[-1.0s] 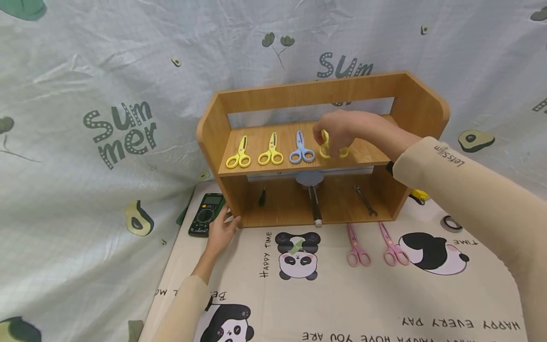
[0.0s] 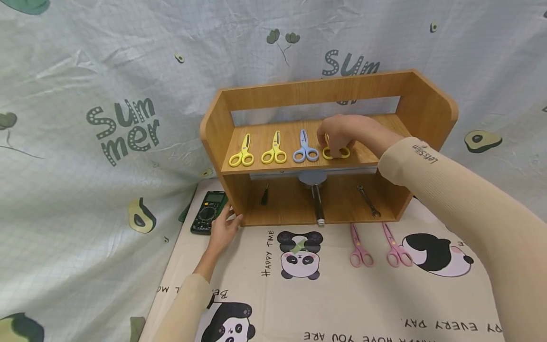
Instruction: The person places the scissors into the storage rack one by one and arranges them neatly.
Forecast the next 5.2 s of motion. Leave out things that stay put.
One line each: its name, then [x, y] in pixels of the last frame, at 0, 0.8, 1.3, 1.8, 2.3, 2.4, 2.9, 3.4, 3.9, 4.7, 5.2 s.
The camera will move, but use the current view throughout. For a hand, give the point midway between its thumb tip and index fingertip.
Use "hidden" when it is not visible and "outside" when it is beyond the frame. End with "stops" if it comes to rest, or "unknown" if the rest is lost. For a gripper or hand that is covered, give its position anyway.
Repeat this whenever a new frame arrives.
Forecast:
right hand: [328, 152] [328, 153] [326, 147] [331, 197] [344, 249] [348, 254] [354, 260] stops

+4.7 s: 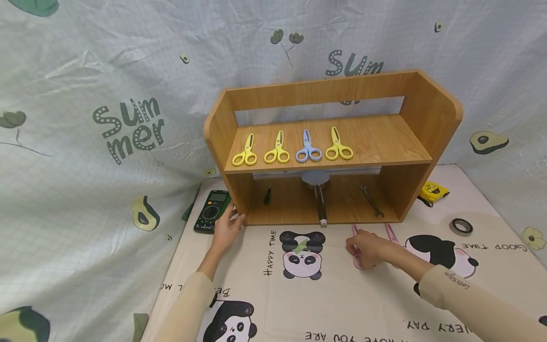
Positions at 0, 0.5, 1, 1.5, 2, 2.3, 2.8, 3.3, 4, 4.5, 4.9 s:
pink scissors: [358, 250] [358, 247] [362, 241] [372, 221] [368, 165] [362, 143] [361, 143] [363, 144] stops
right hand: [355, 261] [352, 262] [359, 264] [369, 244] [364, 182] [356, 158] [361, 149] [358, 151] [359, 152] [361, 150] [351, 151]

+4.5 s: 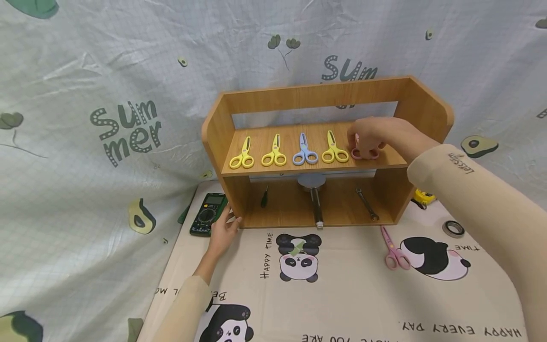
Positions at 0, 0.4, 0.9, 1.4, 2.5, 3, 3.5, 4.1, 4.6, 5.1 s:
pink scissors: [393, 251] [393, 251] [393, 251] [393, 251] [391, 250] [391, 250] [391, 250] [392, 250] [392, 249] [398, 226]
right hand: [357, 153] [348, 154] [359, 215] [385, 257] [386, 262] [385, 261] [384, 262] [386, 263] [390, 267] [397, 248]

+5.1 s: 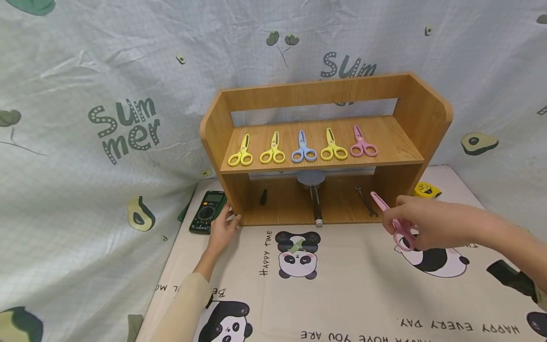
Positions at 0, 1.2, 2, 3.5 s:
pink scissors: [396, 222] [384, 125] [389, 136] [391, 140]
right hand: [395, 245] [383, 136] [389, 144] [387, 150]

